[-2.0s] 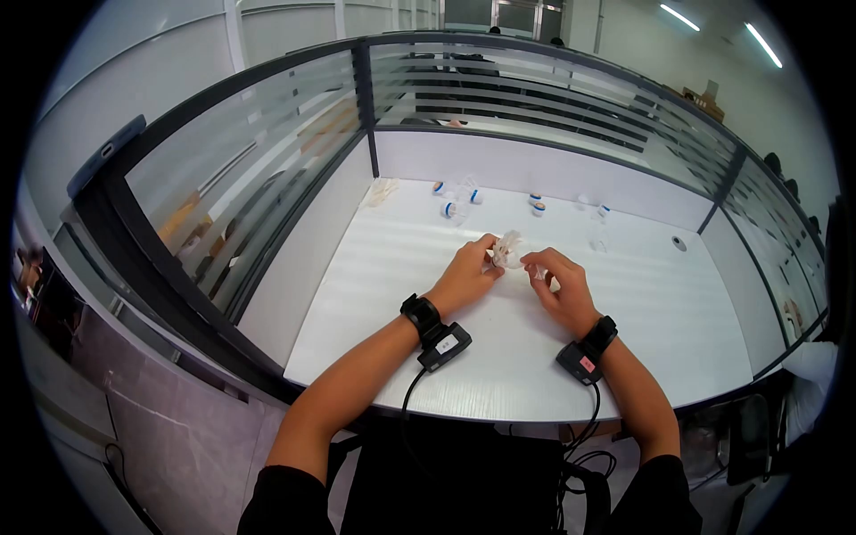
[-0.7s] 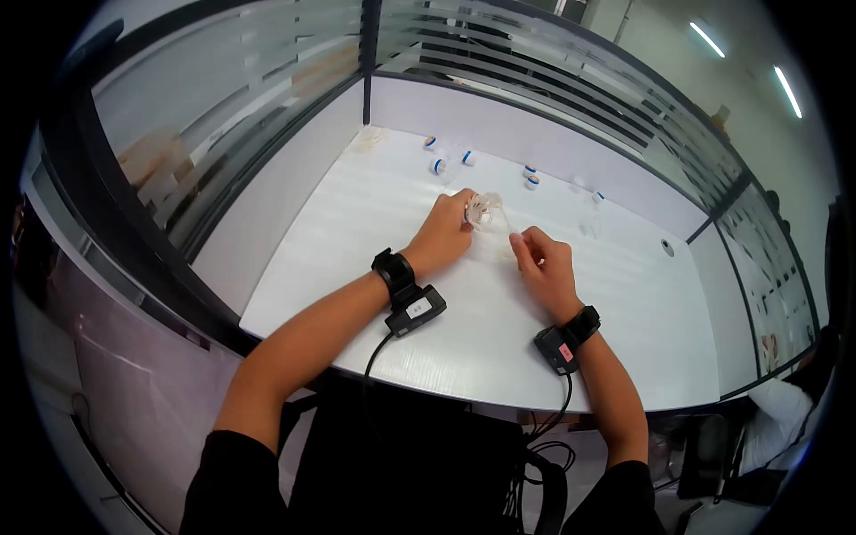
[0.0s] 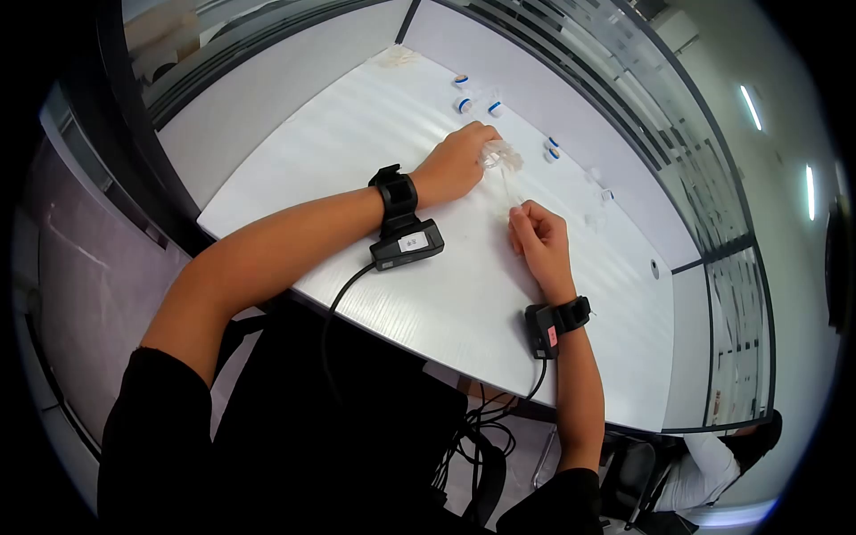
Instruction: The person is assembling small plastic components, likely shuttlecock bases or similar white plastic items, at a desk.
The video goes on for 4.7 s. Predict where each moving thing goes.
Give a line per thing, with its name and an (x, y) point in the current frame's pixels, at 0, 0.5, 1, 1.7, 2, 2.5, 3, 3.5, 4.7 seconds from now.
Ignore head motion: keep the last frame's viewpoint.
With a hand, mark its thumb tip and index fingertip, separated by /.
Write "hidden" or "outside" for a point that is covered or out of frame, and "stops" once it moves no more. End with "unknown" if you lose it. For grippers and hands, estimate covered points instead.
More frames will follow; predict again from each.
white shuttlecock with blue band: (498, 155) (501, 163) (501, 169) (503, 167) (504, 168) (505, 169) (505, 169) (505, 171) (506, 154)
single white feather: (510, 190) (506, 195) (511, 195) (512, 192) (514, 189) (515, 190) (515, 191) (514, 192) (520, 212)
left hand: (471, 159)/(496, 145) (474, 163)/(501, 153) (477, 167)/(504, 160) (477, 167)/(503, 158) (480, 167)/(507, 158) (483, 169)/(508, 163) (480, 170)/(508, 162) (480, 171)/(506, 162) (482, 166)/(499, 149)
right hand: (514, 208)/(513, 233) (511, 210)/(514, 236) (514, 205)/(513, 230) (519, 202)/(513, 207) (522, 200)/(517, 206) (521, 201)/(516, 206) (518, 203)/(517, 207) (515, 204)/(515, 207) (512, 212)/(520, 200)

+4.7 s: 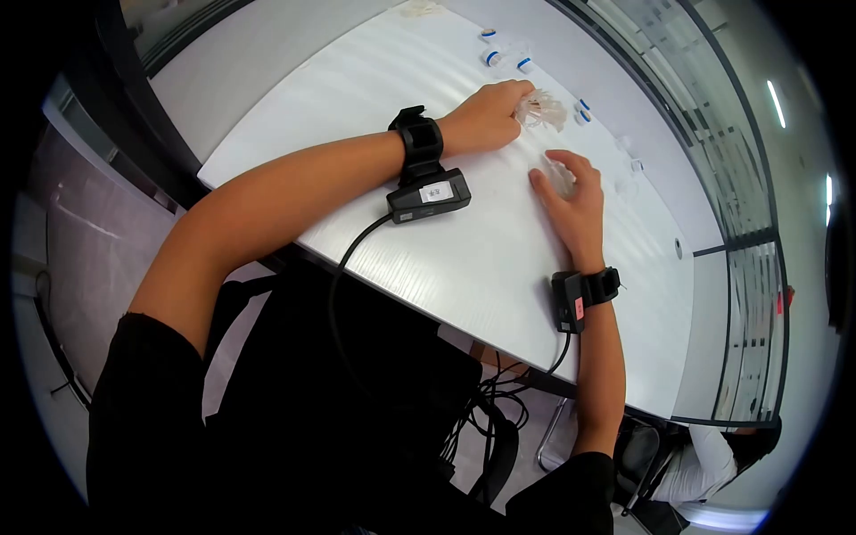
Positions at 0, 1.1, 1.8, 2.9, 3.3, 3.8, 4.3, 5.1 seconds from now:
white shuttlecock with blue band: (538, 108) (539, 105) (538, 106) (536, 116) (538, 120) (541, 118) (545, 121) (541, 131)
single white feather: (551, 171) (536, 155) (536, 154) (545, 150) (545, 152) (555, 143) stops
left hand: (511, 119)/(530, 103) (515, 121)/(524, 109) (515, 125)/(528, 110) (529, 126)/(543, 110) (521, 125)/(546, 110) (520, 123)/(552, 107) (523, 124)/(548, 107) (534, 111)/(552, 116)
right hand: (542, 170)/(551, 158) (542, 174)/(544, 150) (544, 168)/(548, 159) (547, 167)/(553, 188) (548, 169)/(554, 189) (561, 156)/(555, 176) stops

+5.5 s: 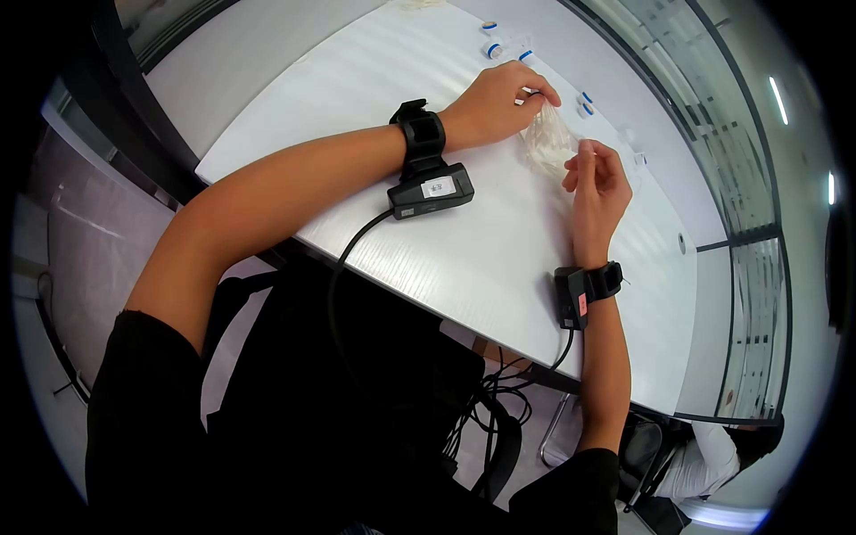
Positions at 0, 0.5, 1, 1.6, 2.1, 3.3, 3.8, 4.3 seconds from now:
white shuttlecock with blue band: (546, 120) (553, 114) (550, 115) (551, 115) (555, 118) (553, 135) stops
left hand: (542, 98)/(557, 101) (541, 110)/(551, 97) (535, 114)/(545, 96) (533, 113)/(546, 97) (534, 116)/(553, 101) (531, 132)/(549, 122) (533, 134)/(550, 122) (535, 138)/(551, 123)
right hand: (585, 143)/(576, 146) (586, 147)/(585, 142) (586, 147)/(586, 140) (587, 150)/(589, 145) (583, 146)/(575, 149) (563, 152)/(570, 150) stops

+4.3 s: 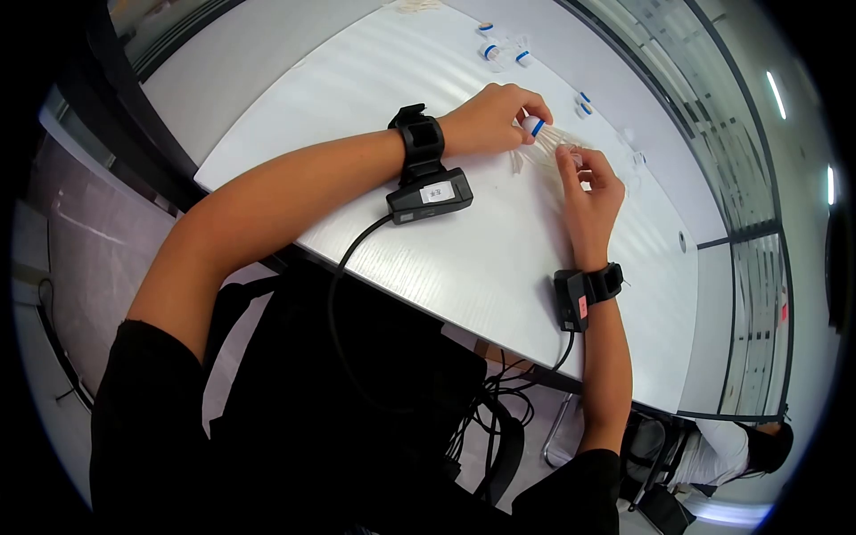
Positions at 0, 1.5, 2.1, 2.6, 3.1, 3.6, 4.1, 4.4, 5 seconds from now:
white shuttlecock with blue band: (550, 138) (552, 125) (550, 126) (550, 107) (550, 109) stops
single white feather: hidden (537, 162) (537, 162) (537, 162) (522, 164) (517, 163) (523, 161) (522, 160) (524, 168)
left hand: (533, 139)/(548, 124) (548, 113)/(533, 111) (548, 113)/(534, 110) (540, 97)/(526, 96) (540, 103)/(525, 101) (540, 102)/(524, 99) (533, 108)/(527, 96) stops
right hand: (562, 152)/(564, 151) (551, 168)/(565, 155) (548, 168)/(561, 156) (558, 160)/(563, 152) (517, 179)/(515, 153) (525, 174)/(524, 163) (533, 173)/(528, 157) (528, 173)/(530, 163) (534, 172)/(537, 169)

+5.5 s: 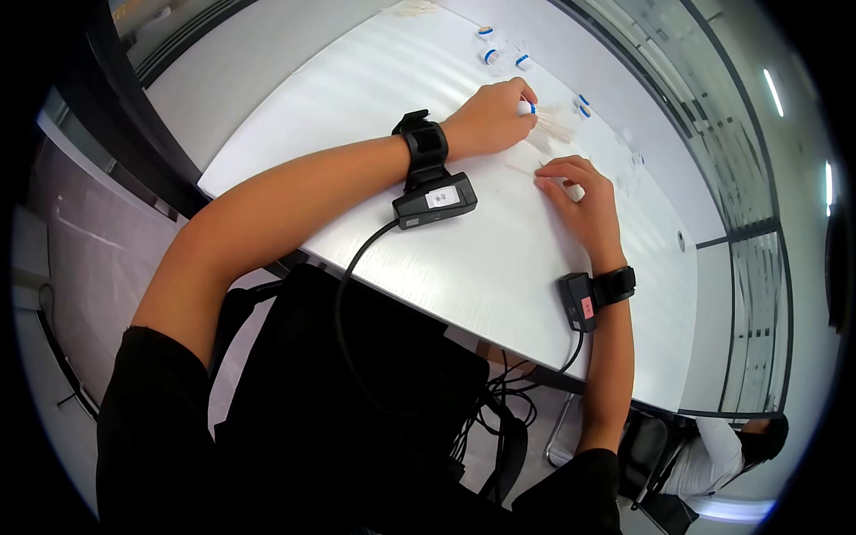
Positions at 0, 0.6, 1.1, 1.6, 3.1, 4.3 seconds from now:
single white feather: (531, 174) (552, 149) (572, 145) (570, 136) (557, 158) (560, 160)
left hand: (536, 117)/(531, 102) (532, 117)/(525, 102) (527, 114)/(525, 96) (527, 109)/(531, 91) (517, 108)/(549, 99) (520, 118)/(550, 106)
right hand: (544, 183)/(543, 171) (567, 162)/(570, 155) (586, 153)/(584, 148) (581, 152)/(583, 145) (572, 164)/(578, 159) (576, 161)/(580, 157)

